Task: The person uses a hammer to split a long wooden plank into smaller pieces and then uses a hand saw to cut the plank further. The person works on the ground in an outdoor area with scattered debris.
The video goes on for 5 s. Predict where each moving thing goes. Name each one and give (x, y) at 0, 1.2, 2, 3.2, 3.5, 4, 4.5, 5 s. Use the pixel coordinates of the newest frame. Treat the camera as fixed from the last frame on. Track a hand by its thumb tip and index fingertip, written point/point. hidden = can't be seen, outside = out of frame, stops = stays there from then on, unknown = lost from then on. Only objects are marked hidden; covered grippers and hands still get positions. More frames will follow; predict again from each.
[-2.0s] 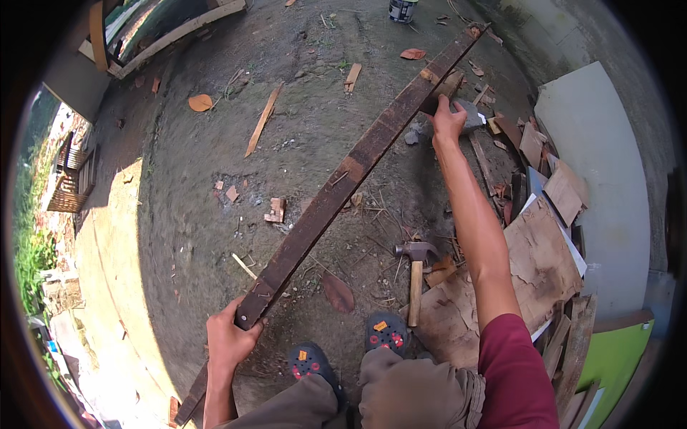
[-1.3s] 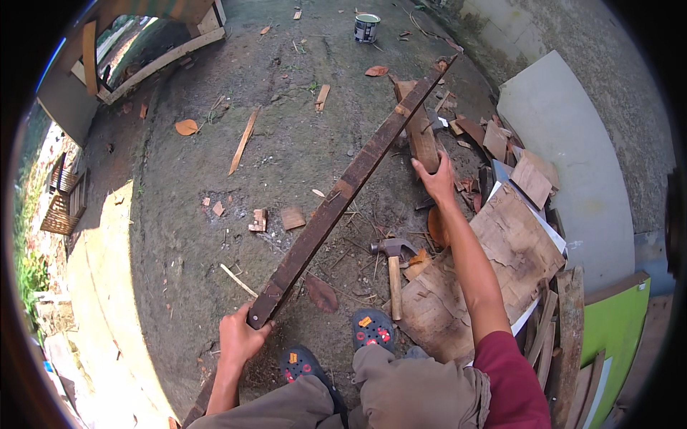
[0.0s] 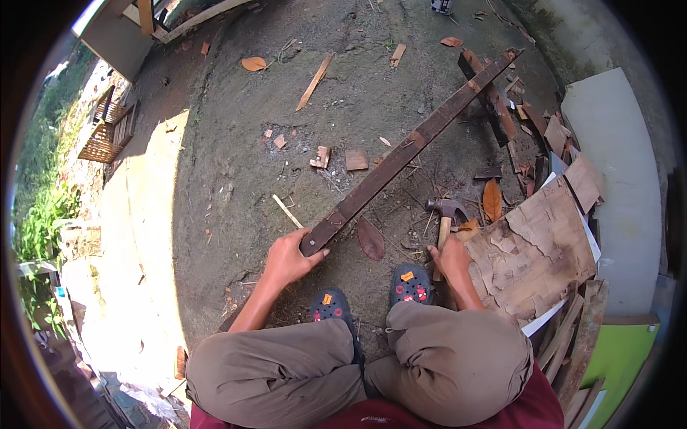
long plank of joined dark and pale boards: (335, 222) (240, 301) stops
claw hammer with wooden handle: (444, 228) (462, 261) outside (286, 375) stops
short brown wooden block: hidden (184, 364) (184, 364) (184, 364) (183, 363) (202, 390) (223, 400) (246, 401)
grey stone chunk: hidden (272, 392) (272, 392) (272, 392) (272, 392) (266, 392) (264, 399) (263, 407)
left hand: (325, 255)/(312, 233) (232, 400)/(234, 385) outside (175, 354)/(170, 351) (181, 355)/(178, 348) (213, 394)/(198, 382) (234, 407)/(218, 391) (205, 371)/(185, 358)
right hand: (433, 247)/(448, 242) (469, 275)/(471, 259) outside (297, 390)/(308, 371) (289, 372)/(294, 360) (266, 395)/(273, 380) (245, 403)/(247, 393) (243, 395)/(251, 386)

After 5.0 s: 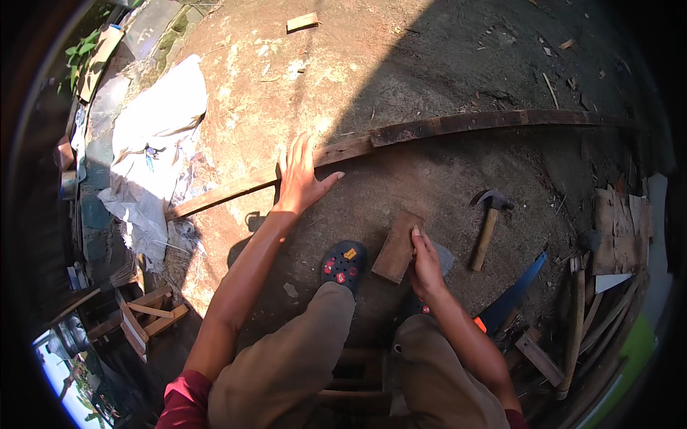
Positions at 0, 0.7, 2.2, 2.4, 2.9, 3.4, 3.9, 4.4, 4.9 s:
long plank of joined dark and pale boards: (429, 129) (428, 141) (441, 142) (441, 149) (458, 135) (439, 136) (450, 147) (467, 199) (467, 199)
claw hammer with wooden handle: (488, 223) (488, 223) (488, 223) (488, 223) (488, 223) (488, 219) (491, 220) hidden (416, 213)
short brown wooden block: (397, 247) (339, 200) stops
left hand: (335, 177)/(315, 139) (311, 204)/(302, 184) (302, 217)/(290, 201) (297, 214)/(286, 196) (294, 210)/(286, 191) (293, 212)/(286, 188) (309, 216)/(298, 184) (138, 286)/(127, 197) (196, 259)/(187, 214)
right hand: (409, 231)/(406, 227) (337, 219)/(354, 201) (494, 141)/(467, 129) (493, 151)/(467, 136) (469, 155)/(455, 162) (476, 237)/(490, 236) (483, 233)/(488, 241) unknown

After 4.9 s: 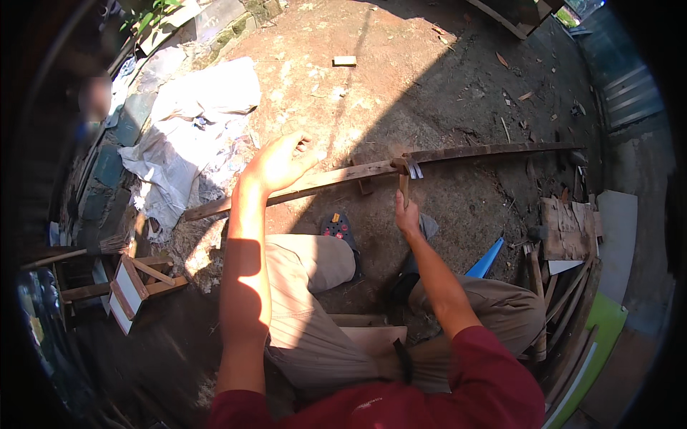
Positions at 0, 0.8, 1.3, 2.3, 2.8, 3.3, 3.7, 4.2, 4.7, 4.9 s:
claw hammer with wooden handle: (405, 182) (482, 136) (582, 77) (421, 131) (384, 148) (468, 120) (435, 221) (436, 240) (412, 243) (417, 251)
left hand: (315, 159)/(300, 143) (306, 156)/(289, 141) (308, 157)/(291, 143) (336, 162)/(314, 149) (326, 163)/(313, 147) (330, 165)/(319, 147) (344, 160)/(330, 144) (373, 170)/(358, 153) (348, 184)/(337, 169) (351, 208)/(341, 182)
right hand: (396, 172)/(397, 170) (548, 7)/(513, 19) (575, 96)/(528, 89) unknown

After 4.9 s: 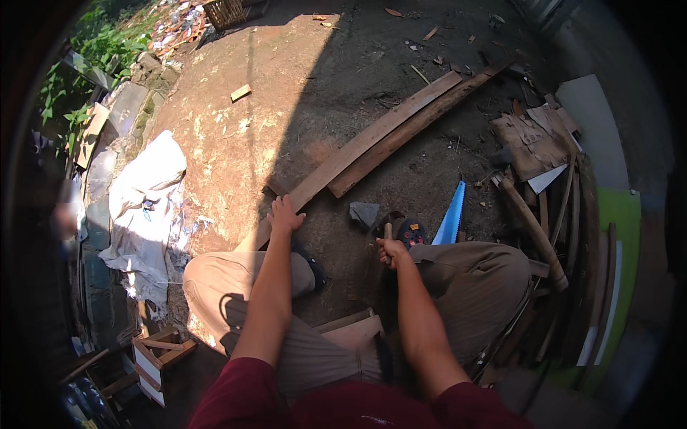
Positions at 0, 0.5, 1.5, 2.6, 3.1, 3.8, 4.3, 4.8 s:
long plank of joined dark and pale boards: (354, 158) (355, 157) (360, 153) (356, 151) (361, 152) (337, 170) (319, 162) (308, 157)
left hand: (302, 216)/(284, 195) (309, 210)/(292, 191) (306, 211)/(293, 195) (301, 211)/(289, 193) (300, 223)/(273, 208) (299, 222)/(281, 217) (281, 199)/(265, 194) (277, 198)/(258, 192)

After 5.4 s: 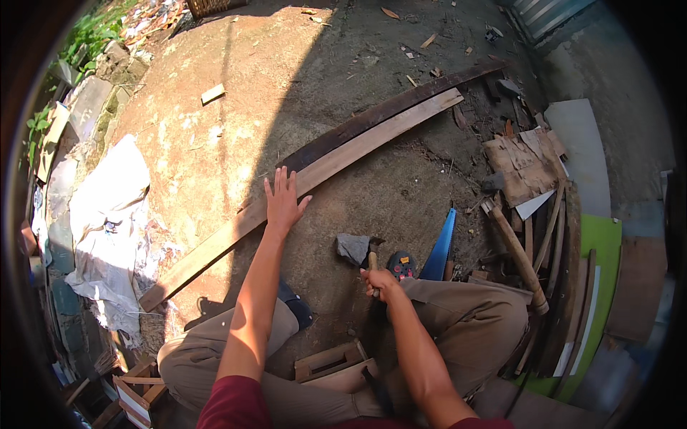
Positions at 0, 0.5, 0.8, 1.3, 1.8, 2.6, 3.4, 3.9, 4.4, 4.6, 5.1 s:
long plank of joined dark and pale boards: (331, 159) (343, 156) (342, 162) (339, 163) (339, 164) (338, 165) (339, 159) (347, 143) (379, 125) (379, 125) (385, 137)
claw hammer with wooden handle: (372, 260) (409, 165) (394, 138) (393, 146) (392, 138) (391, 149) (392, 132) (441, 159) (442, 162) (448, 164) (456, 173)
left hand: (308, 196)/(291, 171) (323, 170)/(303, 149) stops
right hand: (361, 269)/(367, 275) (395, 177)/(393, 186) (386, 146)/(392, 151) (386, 155)/(390, 152) (392, 153)/(399, 148) (384, 159)/(388, 155) (388, 149)/(395, 154) (441, 166)/(444, 173) (441, 167)/(442, 171) (448, 170)/(451, 174) (461, 175)/(466, 182)

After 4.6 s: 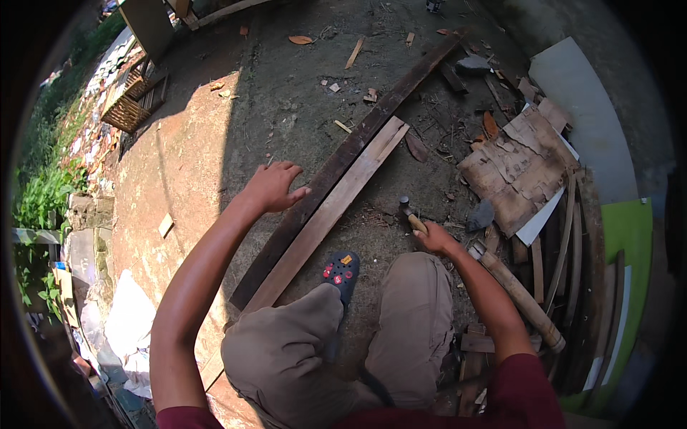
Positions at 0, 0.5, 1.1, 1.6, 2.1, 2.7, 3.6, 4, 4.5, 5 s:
long plank of joined dark and pale boards: (304, 228) (330, 217) (332, 201) (328, 204) (320, 203) (315, 206) (326, 208) (326, 202) (329, 207) (335, 193)
claw hammer with wooden handle: (413, 220) (426, 227) (416, 141) (404, 144) (394, 149) (396, 150) (402, 147) (404, 146) (432, 126) (405, 127)
left hand: (305, 189)/(296, 168) (348, 164)/(328, 174) (336, 168)/(320, 173) (331, 173)/(319, 174) (326, 173)/(315, 174) (323, 176)/(313, 177) (330, 174)/(318, 175) (330, 171)/(318, 174) (332, 173)/(319, 176) (352, 137)/(339, 145)
right hand: (414, 231)/(421, 229) (431, 231)/(442, 234) (420, 146)/(411, 158) (405, 150)/(399, 161) (385, 166)/(387, 154) (394, 169)/(392, 161) (401, 169)/(399, 160) (405, 166)/(401, 157) (446, 144)/(437, 135) (407, 145)/(412, 138)

